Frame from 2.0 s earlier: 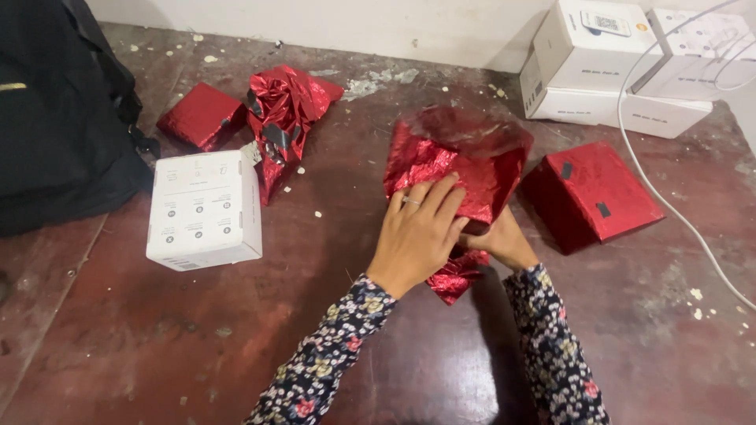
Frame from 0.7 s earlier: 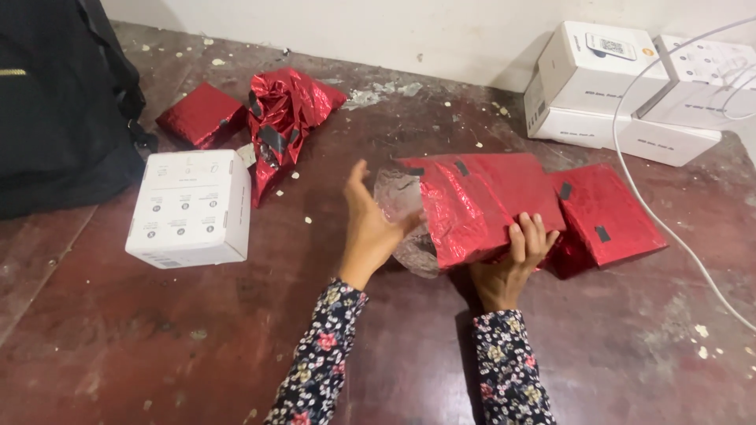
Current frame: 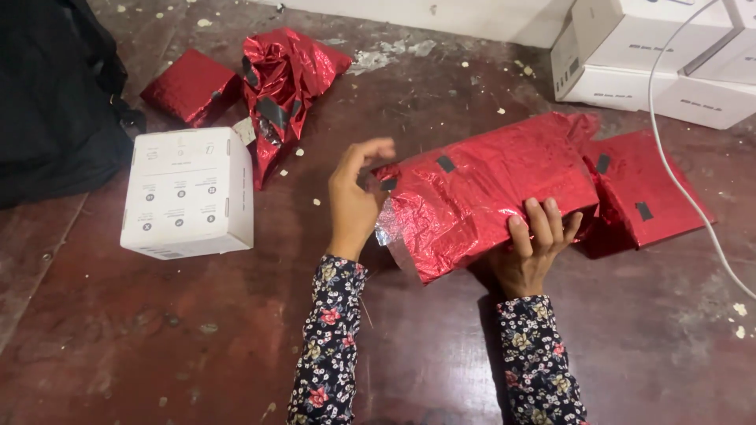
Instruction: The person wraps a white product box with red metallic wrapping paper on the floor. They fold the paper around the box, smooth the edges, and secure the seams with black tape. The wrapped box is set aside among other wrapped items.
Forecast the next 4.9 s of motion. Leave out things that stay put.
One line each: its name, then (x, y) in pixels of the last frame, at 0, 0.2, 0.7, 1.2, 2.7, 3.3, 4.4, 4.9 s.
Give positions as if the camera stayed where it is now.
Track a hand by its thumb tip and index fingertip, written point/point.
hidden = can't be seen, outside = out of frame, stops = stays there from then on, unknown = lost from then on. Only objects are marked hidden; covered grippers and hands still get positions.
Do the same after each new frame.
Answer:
box partly wrapped in red metallic paper: (487, 195) (489, 195) (508, 191) (516, 187) (479, 200) (481, 200) (490, 197) (451, 199)
left hand: (377, 179)/(388, 140) (371, 161)/(366, 153) (444, 174)/(402, 140) (452, 204)/(400, 144) (391, 181)/(376, 125) (383, 181)/(357, 125) (465, 237)/(433, 141) (439, 223)/(445, 146)
right hand: (514, 219)/(513, 218) (497, 218)/(523, 219) (515, 214)/(533, 212) (521, 220)/(530, 207) (505, 211)/(539, 209) (502, 215)/(552, 205) (494, 250)/(481, 205) (561, 206)/(527, 181)

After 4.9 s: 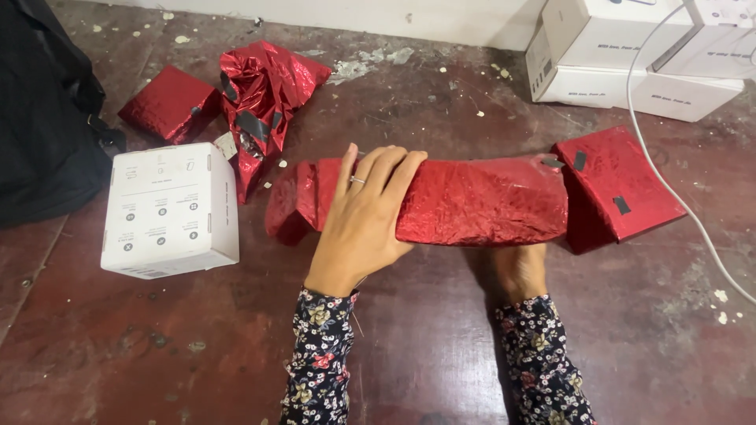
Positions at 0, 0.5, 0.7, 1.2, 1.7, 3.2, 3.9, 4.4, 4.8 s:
box partly wrapped in red metallic paper: (431, 203) (427, 211) (415, 201) (395, 193) (399, 198) (399, 163) (391, 166) (395, 164) (384, 161)
left hand: (419, 227)/(419, 152) (407, 232)/(440, 163) (403, 224)/(421, 154) (398, 221)/(403, 145) (412, 239)/(418, 151) (371, 184)/(371, 164) (354, 181)/(367, 167) (350, 184)/(365, 166) (335, 182)/(358, 163)
right hand: (538, 204)/(505, 182) (531, 199)/(520, 181) (565, 204)/(554, 185) (458, 266)/(482, 208) (479, 228)/(493, 198) (506, 219)/(516, 206) (525, 218)/(536, 205) (492, 217)/(519, 191) (485, 221)/(490, 202)

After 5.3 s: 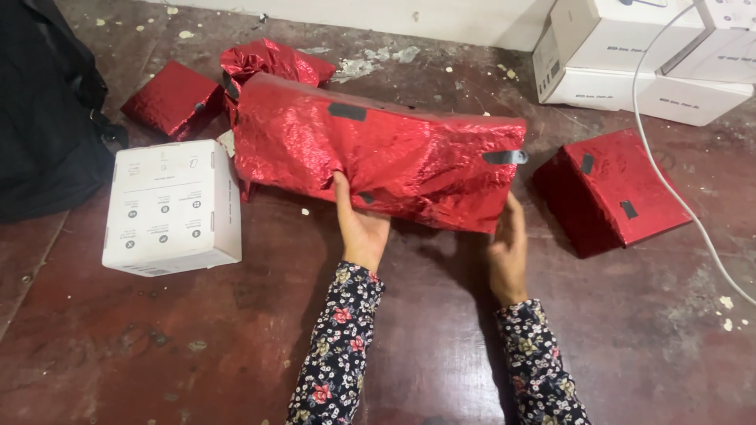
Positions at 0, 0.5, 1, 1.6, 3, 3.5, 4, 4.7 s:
box partly wrapped in red metallic paper: (378, 153) (374, 151) (374, 149) (414, 155) (436, 158) stops
left hand: (336, 178)/(352, 160) (348, 177)/(349, 158) (352, 177)/(342, 159) (400, 187)/(374, 169) (424, 198)/(389, 174) (431, 198)/(398, 174) (441, 206)/(401, 172) (433, 200)/(396, 170)
right hand: (492, 245)/(501, 190) (524, 219)/(525, 198) (520, 216)/(536, 192) (501, 218)/(561, 202) (445, 231)/(443, 211) (435, 239)/(445, 209) (437, 239)/(446, 208) (451, 233)/(454, 211)

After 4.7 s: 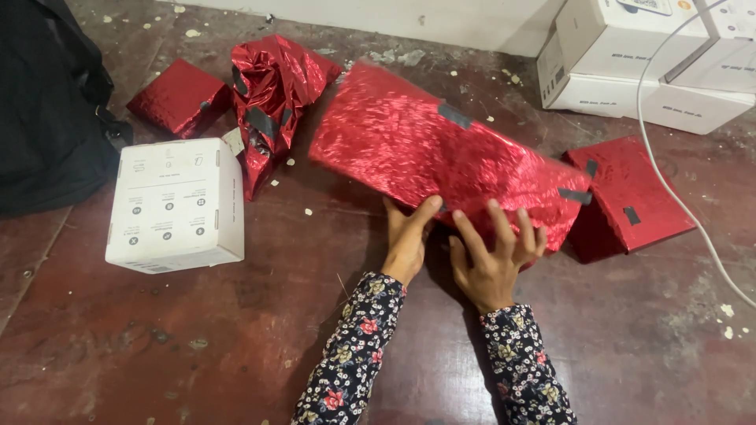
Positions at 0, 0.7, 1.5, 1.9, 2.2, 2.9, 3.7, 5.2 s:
box partly wrapped in red metallic paper: (444, 158) (413, 147) (397, 144) (399, 144) (415, 150) (485, 175) (502, 182) (505, 201)
left hand: (436, 201)/(400, 171) (412, 192)/(367, 166) (391, 186)/(353, 173) (389, 185)/(357, 171) (397, 189)/(374, 170) (476, 225)/(445, 192) (432, 200)/(406, 171) (427, 256)/(403, 153)
right hand: (453, 235)/(457, 213) (512, 219)/(517, 201) (535, 215)/(530, 202) (510, 219)/(521, 211) (483, 230)/(490, 206) (491, 232)/(471, 208) (496, 226)/(502, 200) (501, 259)/(509, 222)

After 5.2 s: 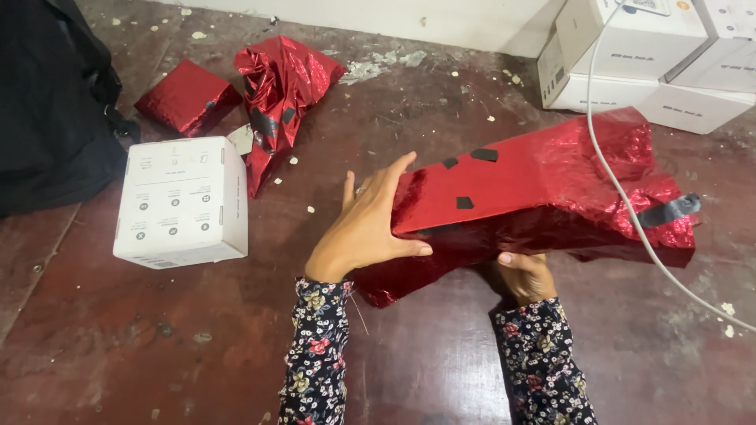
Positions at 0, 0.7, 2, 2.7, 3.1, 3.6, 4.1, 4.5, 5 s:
box partly wrapped in red metallic paper: (508, 201) (514, 185) (488, 198) (483, 193) (494, 205) (496, 192) (507, 188) (505, 190) (498, 195)
left hand: (429, 254)/(407, 152) (364, 215)/(359, 163) (384, 163)/(377, 125) (379, 175)/(350, 129) (370, 191)/(365, 135) (451, 238)/(420, 132) (480, 229)/(431, 134) (483, 223)/(425, 142) (478, 199)/(407, 134)
right hand: (504, 259)/(511, 222) (510, 241)/(525, 198) (521, 220)/(534, 205) (513, 221)/(519, 205) (480, 231)/(516, 203) (483, 253)/(491, 229) (510, 232)/(511, 197) (519, 225)/(521, 191) (512, 220)/(516, 189)

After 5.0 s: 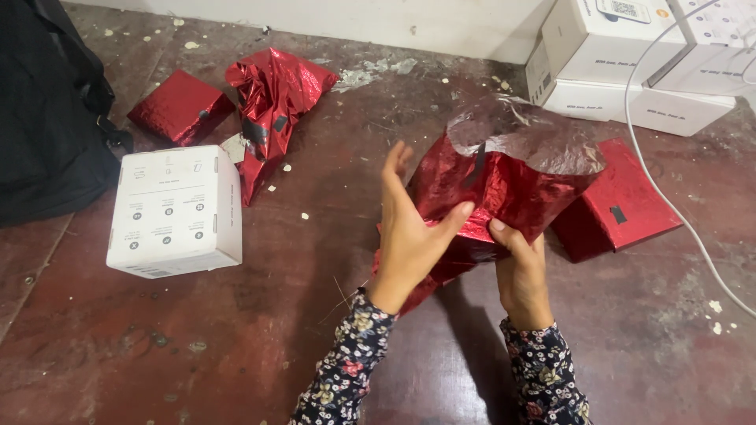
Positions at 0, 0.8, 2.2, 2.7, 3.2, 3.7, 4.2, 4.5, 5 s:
box partly wrapped in red metallic paper: (487, 198) (470, 201) (469, 201) (478, 197) (480, 194) (475, 200) (468, 208) (468, 211) (459, 209)
left hand: (468, 203)/(396, 141) (482, 225)/(480, 199) (460, 211)/(463, 175) (457, 192)/(460, 165) (482, 165)/(477, 164) (454, 187)/(469, 179) (445, 198)/(456, 192) (437, 203)/(449, 203) (439, 223)/(443, 214)
right hand: (501, 223)/(504, 192) (493, 226)/(496, 199) (477, 245)/(468, 210) (430, 246)/(454, 194) (435, 244)/(451, 198) (435, 245)/(471, 180) (429, 244)/(471, 176) (430, 245)/(466, 179) (466, 220)/(462, 179)

